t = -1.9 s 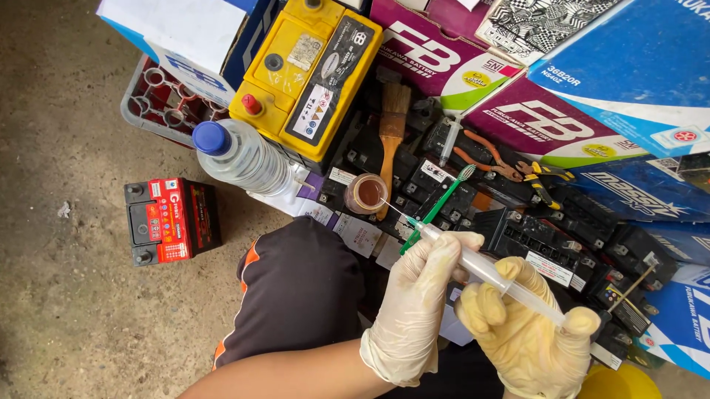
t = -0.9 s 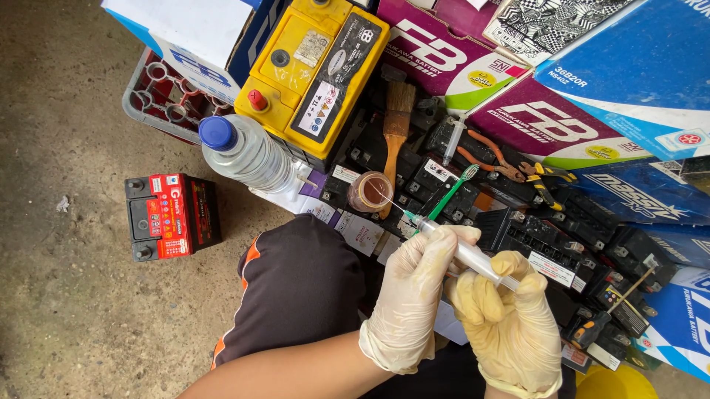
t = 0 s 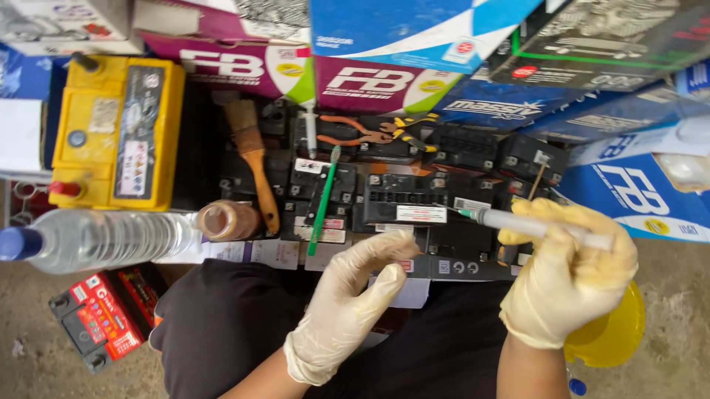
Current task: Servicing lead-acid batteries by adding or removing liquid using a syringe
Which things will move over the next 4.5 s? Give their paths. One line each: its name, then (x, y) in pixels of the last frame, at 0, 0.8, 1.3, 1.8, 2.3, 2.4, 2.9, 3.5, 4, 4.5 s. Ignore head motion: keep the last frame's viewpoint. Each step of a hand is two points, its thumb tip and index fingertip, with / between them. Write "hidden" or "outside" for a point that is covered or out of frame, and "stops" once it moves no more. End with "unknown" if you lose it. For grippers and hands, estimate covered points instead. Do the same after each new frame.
large clear syringe with green needle hub: (524, 225) (515, 192) (488, 193) (482, 174) (474, 171) stops
left hand: (401, 270)/(409, 240) (444, 216)/(464, 152) (470, 209)/(487, 172) (471, 195)/(485, 173) (468, 188)/(476, 172) (467, 189)/(478, 174) (469, 188)/(478, 182) (470, 191)/(475, 182) (472, 191)/(478, 182) (469, 192)/(471, 183)
right hand: (557, 224)/(598, 214) (540, 180)/(548, 172) (492, 181)/(512, 176) (501, 165)/(499, 154) (485, 160)/(479, 149) (485, 160)/(481, 150) (484, 161)/(479, 152) stops

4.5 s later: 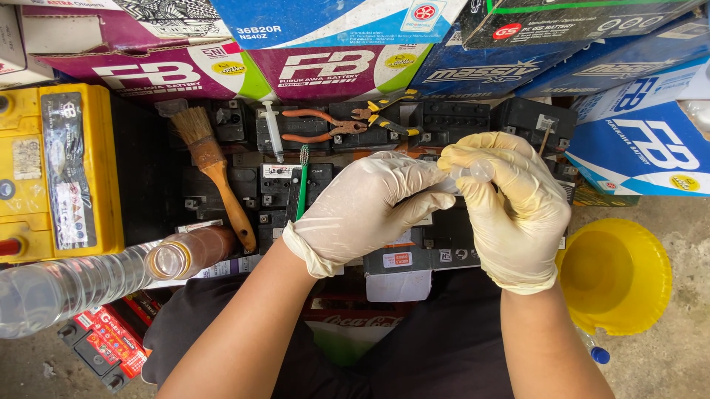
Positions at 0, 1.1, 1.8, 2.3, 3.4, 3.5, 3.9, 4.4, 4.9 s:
large clear syringe with green needle hub: (456, 181) (447, 187) (453, 196) (472, 212) (469, 182) (467, 176) (468, 169) stops
left hand: (450, 204)/(453, 190) (443, 204)/(439, 201) (448, 213)/(456, 201) (462, 225)/(483, 200) (454, 204)/(476, 184) (458, 202)/(479, 176) (456, 196)/(477, 168) stops
right hand: (465, 169)/(455, 160) (454, 180)/(444, 169) (459, 195)/(453, 175) (490, 222)/(482, 198) (480, 174)/(470, 156) (478, 167)/(469, 154) (479, 145)/(468, 135) (483, 140)/(471, 132) (485, 136)/(468, 129)

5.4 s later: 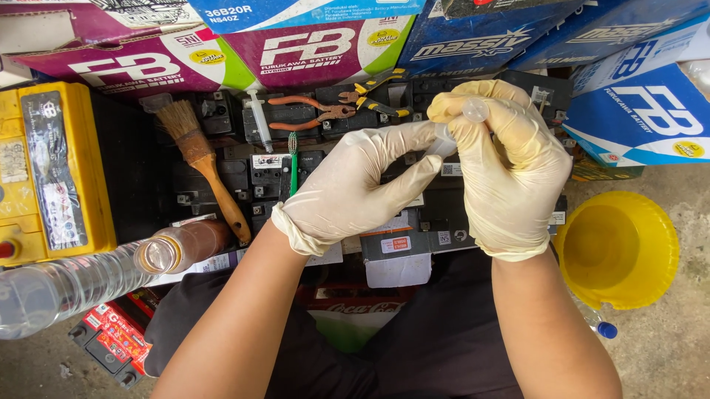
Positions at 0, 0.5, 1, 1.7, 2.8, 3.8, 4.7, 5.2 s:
large clear syringe with green needle hub: (447, 137) (452, 143) (538, 169) (291, 273) (222, 312) (241, 301) (519, 165) (496, 148)
left hand: (435, 164)/(455, 137) (423, 142)/(443, 118) (317, 164)/(354, 143) (205, 297)/(233, 267) (178, 297)/(205, 258) (177, 296)/(208, 262) (340, 220)/(346, 176) (399, 122)/(402, 98)
right hand: (461, 108)/(449, 105) (469, 110)/(459, 108) (601, 156)/(619, 138) (361, 267)/(367, 256) (260, 367)/(247, 313) (266, 355)/(281, 262) (539, 160)/(573, 119) (503, 143)/(539, 105)

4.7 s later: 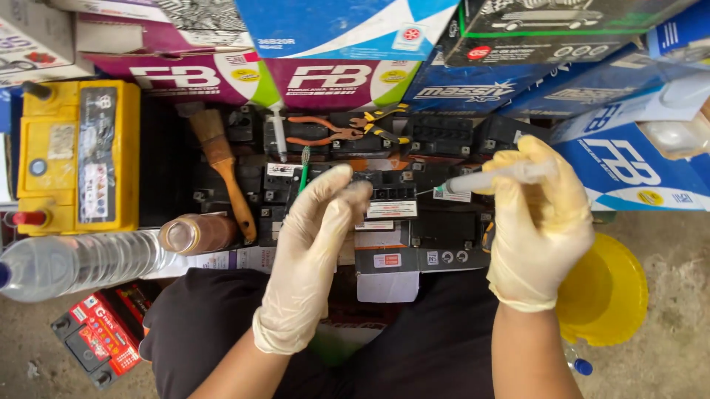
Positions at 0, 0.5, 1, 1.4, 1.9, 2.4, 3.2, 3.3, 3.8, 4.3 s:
large clear syringe with green needle hub: (488, 178) (472, 166) (428, 164) (426, 165) (426, 163) (427, 159) (432, 154) (434, 152) (447, 141) (449, 135)
left hand: (341, 206)/(348, 174) (395, 137)/(399, 120) (421, 179)/(442, 162) (422, 187)/(438, 162) (422, 185)/(432, 169) (429, 181)/(434, 174) (433, 180)/(444, 162) (433, 181)/(447, 158) (433, 183)/(450, 155) (430, 180)/(450, 151)
right hand: (504, 175)/(529, 145) (477, 162)/(506, 134) (425, 162)/(431, 146) (428, 155)/(426, 149) (427, 153)/(425, 150) (428, 149)/(428, 144) (436, 130)/(437, 123) (440, 127)/(443, 122) (466, 98)/(463, 95) (443, 121)/(461, 79)

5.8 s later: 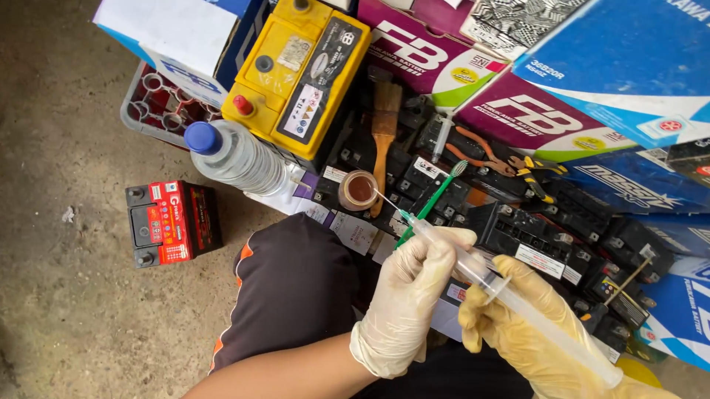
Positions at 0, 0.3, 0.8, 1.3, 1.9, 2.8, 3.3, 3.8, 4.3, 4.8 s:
large clear syringe with green needle hub: (494, 286) (482, 277) (463, 265) (453, 250) (490, 271) outside (695, 272) (658, 245) (647, 243) (649, 245)
left hand: (448, 244)/(472, 243) (432, 239)/(460, 241) (426, 231)/(454, 233) (430, 233)/(456, 233) (483, 257)/(500, 254) (556, 296)/(615, 236) (566, 287)/(617, 232) (633, 263)/(653, 253) (628, 263)/(638, 255) (629, 265)/(645, 252)
right hand: (510, 267)/(485, 270) (486, 255)/(469, 272) (592, 338)/(462, 253) (536, 268)/(472, 252) (481, 306)/(497, 278) outside outside (667, 240)/(684, 209) (666, 239)/(664, 217) (663, 240)/(661, 222)

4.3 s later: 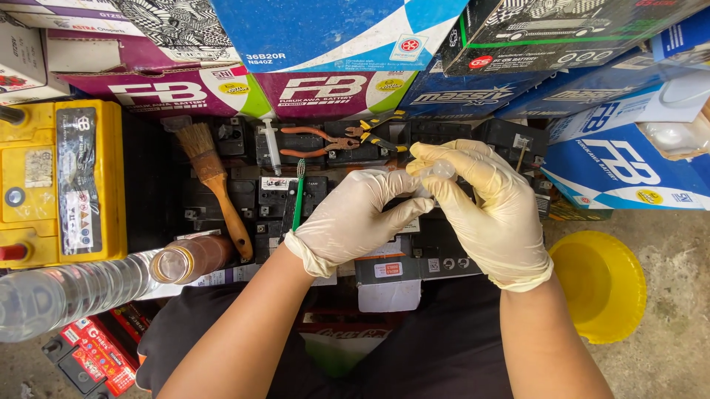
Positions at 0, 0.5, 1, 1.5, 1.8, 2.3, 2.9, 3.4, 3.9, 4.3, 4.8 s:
large clear syringe with green needle hub: (429, 180) (430, 181) (431, 184) (430, 183) (428, 175) (432, 171) (448, 161) (454, 166) (563, 222) (329, 364) (267, 392)
left hand: (429, 205)/(440, 189) (430, 206)/(442, 184) (432, 208)/(440, 189) (430, 206)/(439, 187) (429, 199)/(445, 180) (432, 197)/(435, 198) (433, 200)/(452, 173) (432, 208)/(434, 191) (366, 252)/(376, 223) (252, 375)/(295, 315) (186, 370)/(230, 354)
right hand: (431, 173)/(422, 151) (430, 174)/(421, 157) (432, 179)/(422, 162) (430, 177)/(416, 162) (425, 163)/(416, 150) (433, 148)/(424, 141) (455, 126)/(449, 128) (428, 166)/(446, 120) (564, 207)/(563, 190) (345, 356)/(340, 336) (271, 351)/(253, 361)

